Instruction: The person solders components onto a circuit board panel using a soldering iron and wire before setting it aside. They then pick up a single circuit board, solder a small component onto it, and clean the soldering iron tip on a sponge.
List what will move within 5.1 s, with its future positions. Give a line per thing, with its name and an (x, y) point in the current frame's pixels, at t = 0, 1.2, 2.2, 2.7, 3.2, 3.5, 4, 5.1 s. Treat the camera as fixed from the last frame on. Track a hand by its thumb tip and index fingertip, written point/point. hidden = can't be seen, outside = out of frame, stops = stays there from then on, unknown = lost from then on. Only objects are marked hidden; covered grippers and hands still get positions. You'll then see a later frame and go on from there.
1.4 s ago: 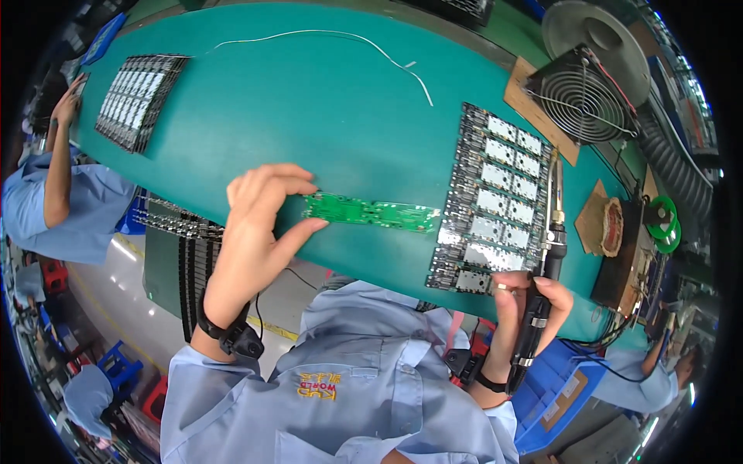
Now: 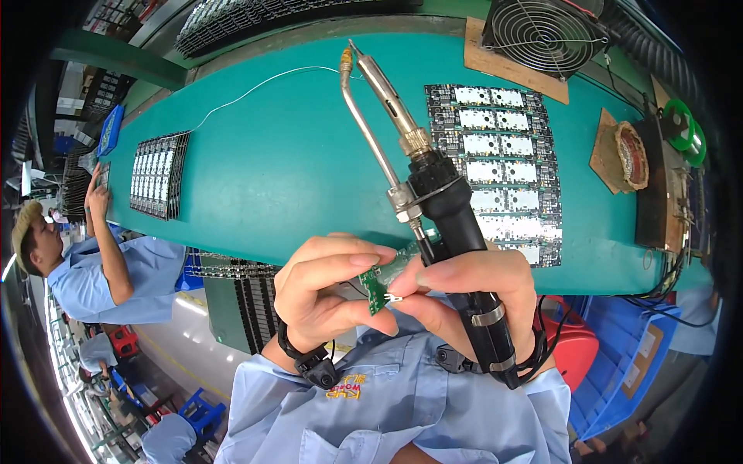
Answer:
narrow green circuit board: (389, 276) (468, 282) (432, 305) (438, 310) (416, 291) (409, 298) (379, 301) (397, 228)
black soldering iron with feed tube: (447, 209) (563, 219) (587, 237) (569, 232) (567, 226) (594, 229) (593, 232) (513, 295)
small white connector: (392, 299) (489, 295) hidden hidden (494, 302) (473, 302) (459, 329) (436, 224)
left hand: (394, 336)/(360, 255) (478, 305)/(464, 254) (452, 302)/(485, 287) (449, 302)/(484, 286) (444, 298)/(482, 286) (438, 290)/(470, 284) (428, 304)/(457, 323) (413, 240)/(415, 240)
right hand: (395, 312)/(419, 270) (472, 309)/(541, 287) (501, 321)/(566, 297) (482, 317)/(542, 290) (487, 315)/(544, 284) (527, 308)/(578, 281) (548, 310)/(585, 271) (506, 352)/(529, 302)

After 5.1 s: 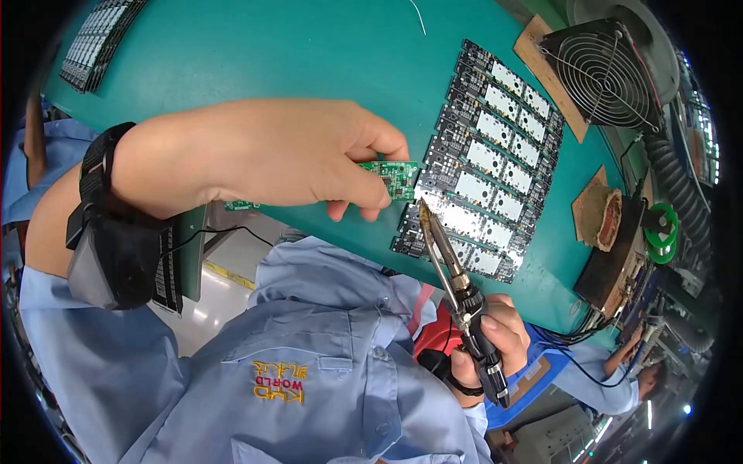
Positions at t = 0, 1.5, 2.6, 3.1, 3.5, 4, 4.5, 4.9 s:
narrow green circuit board: (366, 180) (365, 181) (359, 175) (358, 179) (358, 178) (340, 188) (341, 175) (311, 149)
black soldering iron with feed tube: (467, 304) (463, 304) (573, 295) (461, 310) (459, 305) (587, 288) (575, 292) (570, 284)
small white connector: (418, 195) hidden hidden hidden hidden hidden hidden (286, 56)
left hand: (383, 203)/(380, 202) (375, 206)/(375, 206) (383, 207)/(369, 205) (377, 209)/(378, 206) (378, 208)/(378, 205) (381, 211)/(376, 205) (405, 169)/(415, 172) (296, 229)/(344, 219)
right hand: (442, 362)/(483, 318) (437, 350)/(470, 314) (552, 323)/(575, 301) (437, 355)/(477, 321) (441, 354)/(483, 318) (580, 287)/(596, 281) (566, 292)/(586, 283) (558, 293)/(576, 281)

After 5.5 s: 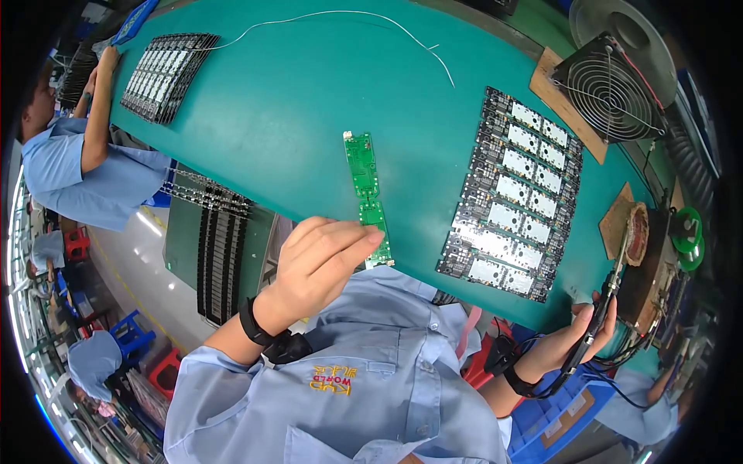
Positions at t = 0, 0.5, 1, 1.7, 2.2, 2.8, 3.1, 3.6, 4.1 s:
narrow green circuit board: (368, 197) (369, 199) (369, 199) (369, 199) (369, 199) (369, 201) (359, 192) (281, 123) (277, 115)
black soldering iron with feed tube: (606, 299) (607, 302) (609, 301) (608, 302) (608, 297) (607, 298) (607, 295) (589, 304) (603, 317)
small white connector: (347, 136) (349, 136) (349, 136) (349, 136) (349, 136) (353, 132) (355, 129) (300, 93) (298, 85)
left hand: (354, 249)/(376, 236) (317, 195)/(323, 172) (322, 187)/(326, 169) (395, 206)/(347, 142) (399, 204)/(343, 138) (399, 219)/(351, 137) (368, 207)/(344, 139) (257, 146)/(255, 98) (261, 134)/(256, 91)
right hand: (593, 308)/(614, 299) (595, 309)/(615, 299) (597, 308)/(615, 297) (595, 311)/(614, 300) (594, 310)/(614, 301) (594, 311)/(615, 302) (594, 309)/(614, 301) (576, 310)/(601, 304) (590, 312)/(617, 304)

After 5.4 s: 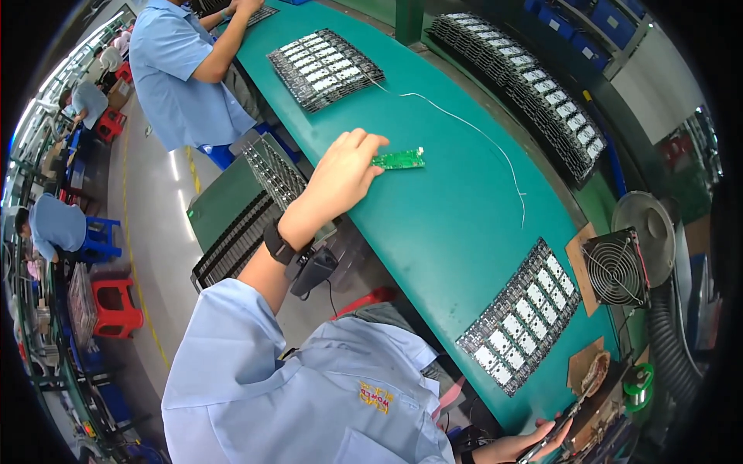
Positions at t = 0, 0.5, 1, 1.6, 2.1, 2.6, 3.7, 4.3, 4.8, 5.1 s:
black soldering iron with feed tube: (567, 418) (557, 420) (554, 418) (592, 424) (617, 396) (611, 400) stops
long solder wire: (467, 124) (467, 124) (455, 121) (448, 158) (440, 158) (429, 142) (399, 123) (379, 115) (386, 120) (386, 120)
left hand: (376, 170)/(384, 145) (405, 180)/(419, 151) (499, 207)/(513, 204) (504, 237)/(507, 239) (504, 238)/(502, 239) (504, 226)/(501, 225) (503, 189)/(504, 191) (491, 178)/(488, 178) (491, 184)/(487, 184) (490, 184)/(487, 183)
right hand: (559, 418)/(574, 414) (545, 426)/(562, 423) (537, 429)/(552, 429) (577, 446)/(586, 430) (605, 413)/(612, 391) unknown

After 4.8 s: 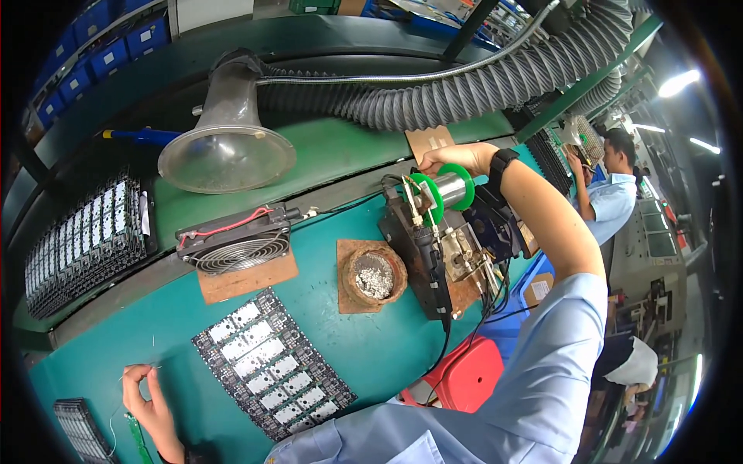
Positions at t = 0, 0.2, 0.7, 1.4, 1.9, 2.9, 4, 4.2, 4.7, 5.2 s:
blue-handled soldering iron: (547, 219) (547, 219) (547, 219) (541, 203) (506, 346) (294, 391) (368, 390) (368, 389) (367, 416) (343, 426)
long solder wire: (113, 418) (113, 418) (120, 428) (136, 412) (162, 416) (205, 427) (202, 448) (211, 452) (220, 449) (221, 455)
left hand: (146, 370)/(147, 374) (146, 372)/(146, 375) (152, 378)/(153, 378) (175, 379)/(173, 385) (208, 394)/(203, 397) (278, 434)/(276, 432) (260, 434)/(257, 435) (264, 437)/(262, 437) (270, 430)/(267, 436) (268, 430)/(267, 439)
right hand: (420, 165)/(419, 180) (419, 158)/(418, 172) (540, 73)/(506, 78) (567, 223)/(553, 210) (514, 369)/(517, 357) (295, 425)/(297, 416) (386, 410)/(384, 387) (383, 405)/(383, 384) (383, 439)/(390, 415) (363, 439)/(360, 425)

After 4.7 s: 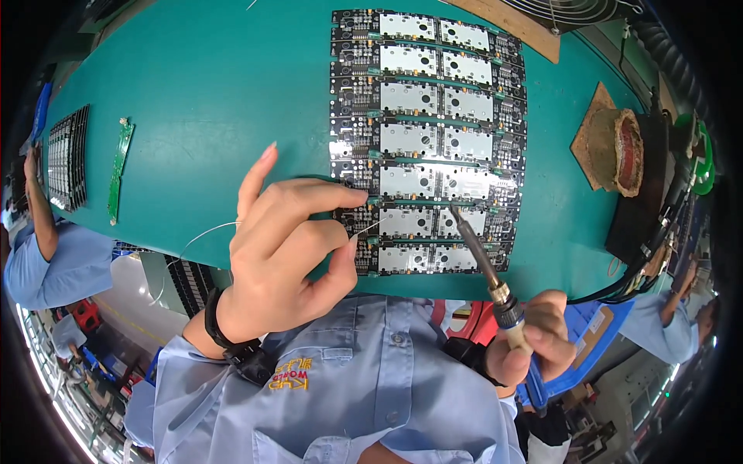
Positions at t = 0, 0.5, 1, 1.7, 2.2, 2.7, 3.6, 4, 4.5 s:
blue-handled soldering iron: (509, 316) (473, 306) (466, 299) (455, 293) (459, 288) (568, 272) (513, 270) (498, 266) (606, 258)
long solder wire: (226, 225) (220, 236) (222, 244) (224, 242) (226, 240) (222, 238) (214, 155) (220, 155) (194, 169)
left hand: (340, 237)/(334, 245) (339, 236)/(328, 250) (334, 232)/(329, 254) (337, 226)/(335, 249) (346, 228)/(336, 251) (338, 233)/(328, 254) (326, 194)/(342, 186) (323, 196)/(341, 191) (315, 208)/(329, 191)
right hand: (501, 365)/(527, 334) (476, 346)/(498, 324) (471, 348)/(494, 318) (458, 337)/(480, 312) (467, 329)/(487, 306) (544, 324)/(557, 305) (540, 313)/(553, 278) (502, 313)/(537, 273) (607, 302)/(622, 280)

